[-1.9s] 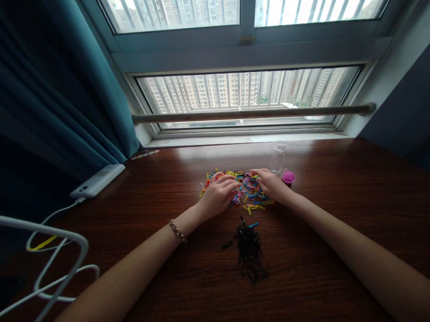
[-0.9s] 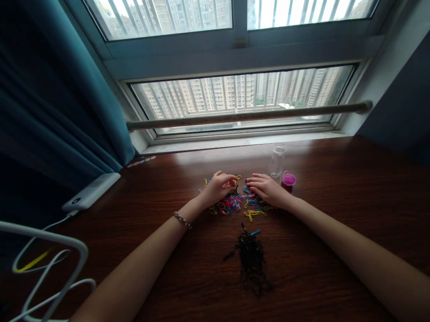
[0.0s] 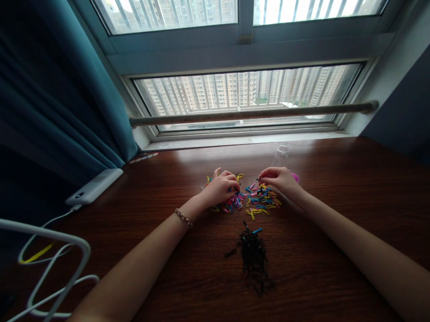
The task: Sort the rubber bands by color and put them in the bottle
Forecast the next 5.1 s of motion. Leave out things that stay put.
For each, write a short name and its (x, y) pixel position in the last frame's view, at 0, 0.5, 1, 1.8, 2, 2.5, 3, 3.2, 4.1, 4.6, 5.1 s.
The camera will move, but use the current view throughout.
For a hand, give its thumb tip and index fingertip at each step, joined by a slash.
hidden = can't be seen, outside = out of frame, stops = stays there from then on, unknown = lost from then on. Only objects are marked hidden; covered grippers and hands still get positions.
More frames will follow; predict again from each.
black rubber band: (238, 191) (238, 187) (239, 186) (244, 187) (245, 188) (240, 185) (245, 223) (247, 235) hidden hidden hidden
black rubber band: hidden hidden hidden hidden hidden hidden hidden hidden (239, 186) (255, 221) (254, 226)
left hand: (237, 192)/(240, 193) (231, 189)/(240, 185) (237, 189)/(241, 192) (246, 190)/(242, 187) (246, 191)/(244, 188) (237, 179)/(239, 180) (248, 219)/(248, 219) (250, 232)/(254, 224) (242, 187)/(244, 188) (256, 224)/(258, 223) (256, 226)/(259, 225)
right hand: (260, 181)/(260, 178) (264, 178)/(263, 180) (268, 177)/(260, 178) (250, 190)/(246, 188) (250, 189)/(248, 187) (250, 197)/(250, 196) (264, 191)/(261, 191) (264, 188)/(265, 188) (263, 185)/(264, 185) (257, 192)/(261, 191) (259, 183)/(261, 184)

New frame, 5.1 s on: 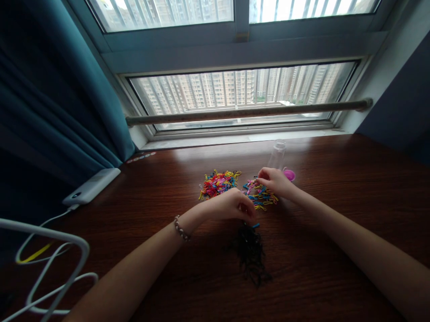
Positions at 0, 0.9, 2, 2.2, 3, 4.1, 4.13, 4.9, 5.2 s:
black rubber band: hidden hidden hidden hidden hidden (235, 175) (235, 175) (254, 220) hidden
left hand: (253, 222)/(255, 221) (238, 186)/(244, 178) (246, 193)/(245, 189) (245, 193)/(249, 188) (243, 195)/(249, 190) (236, 179)/(236, 178) (236, 179)/(236, 178) (254, 221)/(256, 220) (253, 209)/(255, 211)
right hand: (256, 180)/(258, 182) (249, 190)/(245, 191) (262, 180)/(258, 176) (267, 180)/(262, 179) (264, 179)/(263, 180) (255, 181)/(256, 184) (255, 181)/(256, 184) (261, 184)/(258, 182) (261, 172)/(259, 172)

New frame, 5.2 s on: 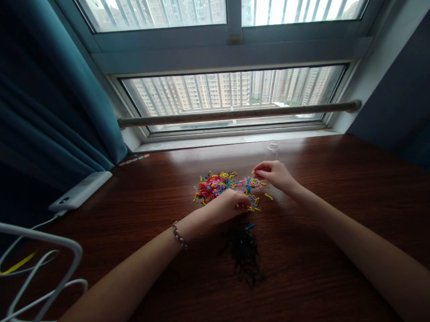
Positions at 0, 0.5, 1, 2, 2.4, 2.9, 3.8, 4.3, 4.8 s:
black rubber band: hidden hidden hidden hidden hidden hidden hidden (242, 187) (247, 178)
left hand: (248, 210)/(250, 211) (241, 203)/(241, 204) (245, 203)/(248, 203) (233, 181)/(234, 176) (234, 185)/(237, 177) (221, 178)/(227, 175) (212, 179)/(217, 185) (217, 181)/(227, 178) (213, 182)/(223, 186)
right hand: (256, 172)/(253, 172) (250, 192)/(244, 184) (253, 174)/(250, 174) (250, 191)/(252, 195) (256, 188)/(258, 179) (253, 180)/(249, 177) (233, 174)/(230, 176) (243, 187)/(242, 185) (247, 181)/(246, 181)

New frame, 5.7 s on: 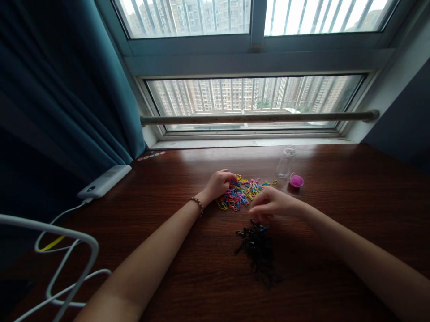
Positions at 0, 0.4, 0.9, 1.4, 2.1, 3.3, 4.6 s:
black rubber band: hidden hidden hidden hidden hidden (242, 186) (250, 179)
left hand: (227, 180)/(238, 182) (227, 183)/(236, 188) (233, 185)/(246, 182) (235, 184)/(247, 176) (230, 181)/(239, 183) (236, 186)/(243, 189) (251, 185)/(248, 179)
right hand: (250, 212)/(249, 217) (252, 196)/(246, 199) (259, 180)/(257, 185) (259, 180)/(258, 185) (258, 182)/(257, 188) (261, 183)/(258, 187) (259, 187)/(255, 188)

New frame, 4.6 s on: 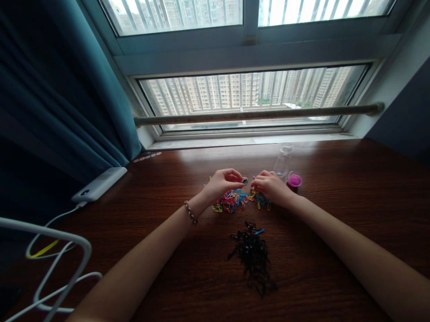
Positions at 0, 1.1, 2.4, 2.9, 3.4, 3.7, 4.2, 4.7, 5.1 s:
pile of colorful rubber bands: (240, 198) (239, 188) (240, 194) (239, 194) (241, 194) (243, 193) (240, 189) (243, 192) (238, 193)
black rubber band: (245, 180) (254, 220) hidden hidden hidden hidden hidden hidden hidden
left hand: (245, 186)/(243, 180) (250, 217)/(256, 215) (235, 184)/(242, 180) (231, 180)/(235, 179) (233, 183)/(237, 182) (233, 183)/(237, 183) (244, 197)/(252, 194) (236, 181)/(241, 177) (227, 171)/(234, 166)
right hand: (255, 187)/(251, 188) (258, 176)/(256, 176) (256, 183)/(251, 180) (251, 193)/(246, 196) (251, 194)/(248, 196) (259, 179)/(258, 179) (258, 180)/(255, 180) (263, 170)/(257, 171) (253, 186)/(245, 181)

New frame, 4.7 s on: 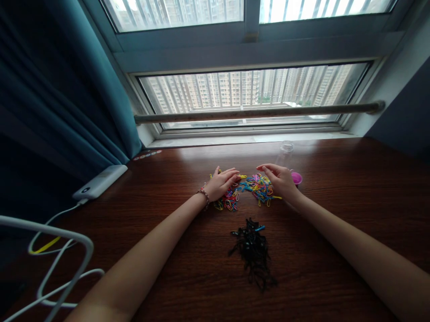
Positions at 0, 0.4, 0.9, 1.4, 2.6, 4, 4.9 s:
pile of colorful rubber bands: (244, 190) (238, 190) (239, 192) (234, 192) (238, 189) (238, 189) (236, 185)
left hand: (237, 179)/(242, 175) (228, 169)/(235, 164) (237, 176)/(244, 169) (225, 189)/(231, 187) (232, 200)/(236, 199) (227, 193)/(232, 196) (240, 219)/(238, 219)
right hand: (264, 169)/(258, 170) (253, 184)/(246, 179) (256, 181)/(254, 182) (246, 186)/(234, 187) (245, 181)/(241, 182) (237, 195)/(235, 198) (240, 200)/(233, 203)

